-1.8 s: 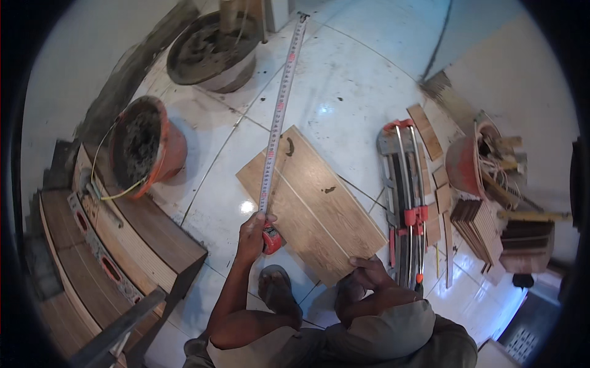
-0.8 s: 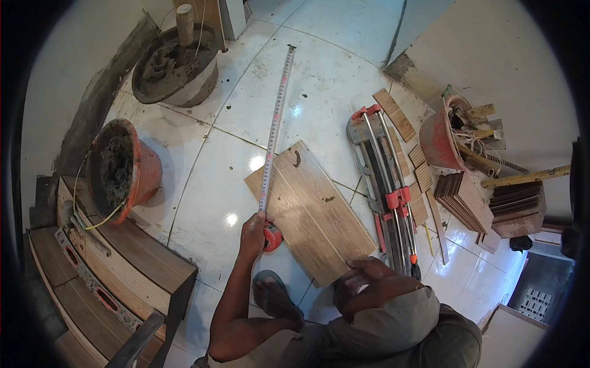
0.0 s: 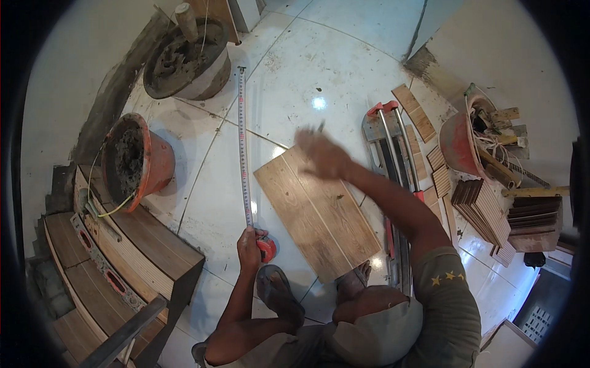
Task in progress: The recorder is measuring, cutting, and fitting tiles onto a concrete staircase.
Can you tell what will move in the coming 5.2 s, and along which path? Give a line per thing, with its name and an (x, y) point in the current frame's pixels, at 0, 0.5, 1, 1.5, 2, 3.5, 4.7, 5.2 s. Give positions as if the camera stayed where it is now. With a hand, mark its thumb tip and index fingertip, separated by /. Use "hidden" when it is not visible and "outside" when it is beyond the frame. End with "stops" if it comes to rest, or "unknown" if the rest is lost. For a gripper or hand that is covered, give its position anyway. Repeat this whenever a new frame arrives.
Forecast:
red tape measure: (265, 248) (263, 254) (246, 268) (235, 259) (231, 216) (237, 210) stops
left hand: (248, 228)/(261, 236) (245, 235)/(259, 242) (245, 243)/(253, 256) (236, 232)/(236, 243) (238, 186)/(231, 200) (251, 177)/(236, 191) stops
right hand: (300, 179)/(296, 147) (332, 228)/(325, 198) (328, 143)/(337, 113) (317, 154)/(309, 143) (311, 151)/(307, 139) (309, 153)/(301, 145) (306, 155)/(304, 152) (305, 151)/(303, 148)

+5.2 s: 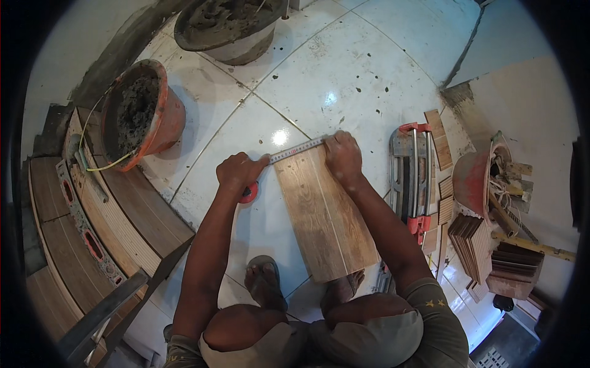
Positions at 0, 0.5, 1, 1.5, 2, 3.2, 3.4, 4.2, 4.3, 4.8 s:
red tape measure: (248, 192) (226, 226) (221, 206) stops
large wood-look tile: (324, 212) (314, 204) (319, 207) (307, 187) (325, 197) (374, 214) (375, 214) (380, 212) (379, 212) (372, 213)
tile cutter's red sliding carriage with lever handle: (419, 224) (419, 224) (419, 224) (414, 221) (386, 293) (399, 302) stops
left hand: (268, 158)/(245, 170) (232, 192)/(217, 199) (299, 214)/(300, 213) (280, 192)/(279, 185) (311, 190)/(306, 190) (366, 215)/(358, 211) (367, 214)/(359, 210) (366, 211)/(358, 206) (365, 212)/(358, 206) (363, 215)/(355, 211)
right hand: (330, 147)/(327, 143) (352, 230)/(359, 220) (366, 242)/(366, 249) (397, 291)/(405, 291) (376, 340)/(381, 341) (401, 273)/(401, 270) (402, 269)/(400, 269) (405, 266)/(406, 267) (403, 269)/(405, 267) (398, 276)/(403, 270)

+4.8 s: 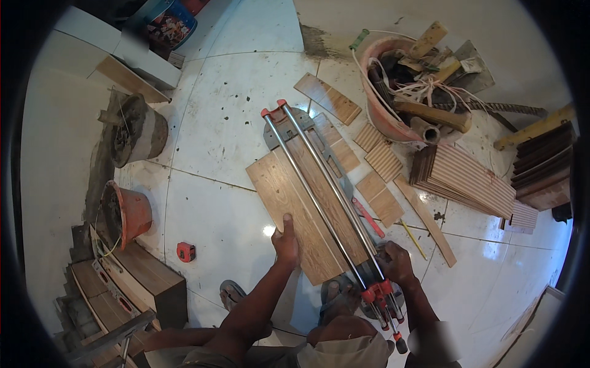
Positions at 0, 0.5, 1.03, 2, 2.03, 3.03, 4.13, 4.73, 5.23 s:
right hand: (376, 261)/(381, 251) (376, 262)/(383, 254) (379, 260)/(384, 252) (375, 262)/(381, 251) (376, 262)/(382, 251) (376, 260)/(381, 250) (374, 256)/(379, 246) (373, 258)/(379, 247) (403, 311)/(407, 311)

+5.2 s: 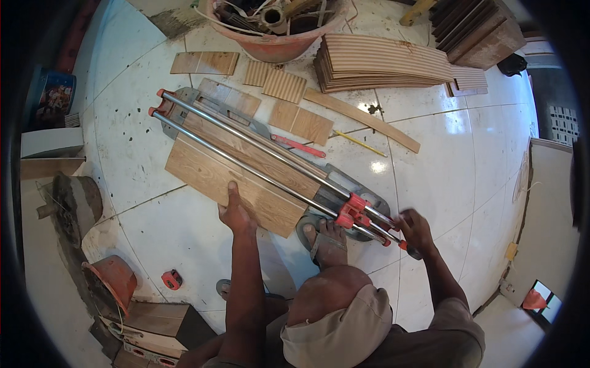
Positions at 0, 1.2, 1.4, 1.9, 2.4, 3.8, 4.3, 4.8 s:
tile cutter's red sliding carriage with lever handle: (351, 211) (324, 197) (320, 196) (310, 190) (308, 190) (310, 190) stops
right hand: (395, 219)/(400, 217) (387, 241)/(391, 237) (383, 242)/(389, 236) (376, 238)/(380, 227) stops

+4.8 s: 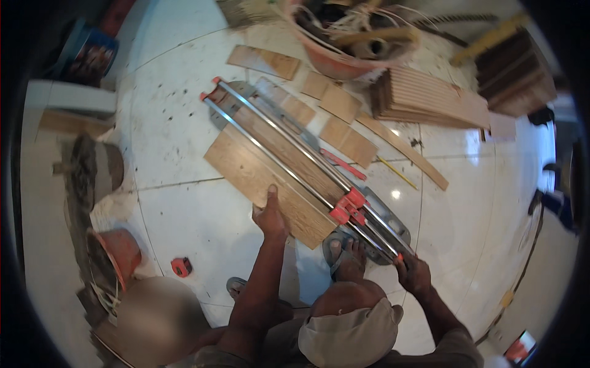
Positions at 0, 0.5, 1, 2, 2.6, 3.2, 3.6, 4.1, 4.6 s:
large wood-look tile: (275, 178) (281, 179) (282, 175) (288, 170) (279, 178) (277, 183) stops
tile cutter's red sliding carriage with lever handle: (348, 206) (238, 107) (217, 96) (216, 96) (352, 206) (369, 228) stops
narrow wood-look tile strip: hidden hidden hidden hidden hidden (309, 151) (298, 154) (296, 146) (348, 137)
left hand: (272, 189)/(266, 184) (280, 186)/(273, 182) (281, 184)/(273, 181) (284, 180)/(275, 176) (274, 184)/(267, 179) (270, 188)/(262, 181) (272, 187)/(264, 183) (271, 185)/(263, 182) (266, 185)/(263, 179)
right hand: (396, 260)/(400, 254) (304, 168)/(316, 164) (277, 144)/(292, 142) (289, 147)/(310, 141) (402, 278)/(410, 269) (348, 180)/(351, 177) (336, 170)/(336, 166) (327, 164)/(332, 165) (387, 165)/(398, 171)

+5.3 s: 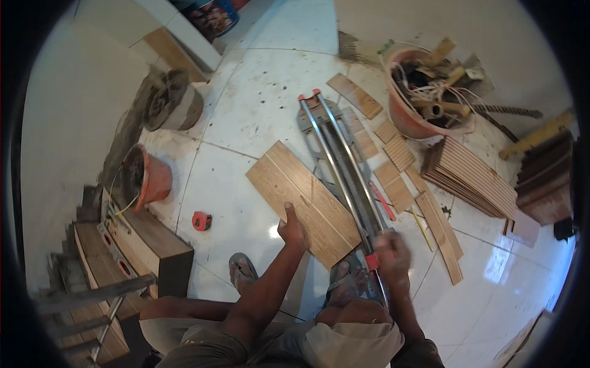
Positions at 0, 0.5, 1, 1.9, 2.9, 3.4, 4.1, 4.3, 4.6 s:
red tape measure: (201, 221) (201, 221) (201, 221) (204, 219) (249, 260) (213, 255) stops
large wood-look tile: (302, 203) (287, 231) (282, 250) (278, 241) stops
left hand: (288, 203)/(292, 205) (268, 239)/(282, 243) (277, 258)/(289, 259) (208, 224)/(190, 213) (255, 263)/(252, 255) (218, 247)/(210, 254) (222, 244)/(213, 252) stops
right hand: (379, 245)/(382, 240) (321, 246)/(333, 224) (316, 229)/(321, 223) (302, 210)/(306, 206) (254, 263)/(260, 257) (302, 212)/(305, 209) stops

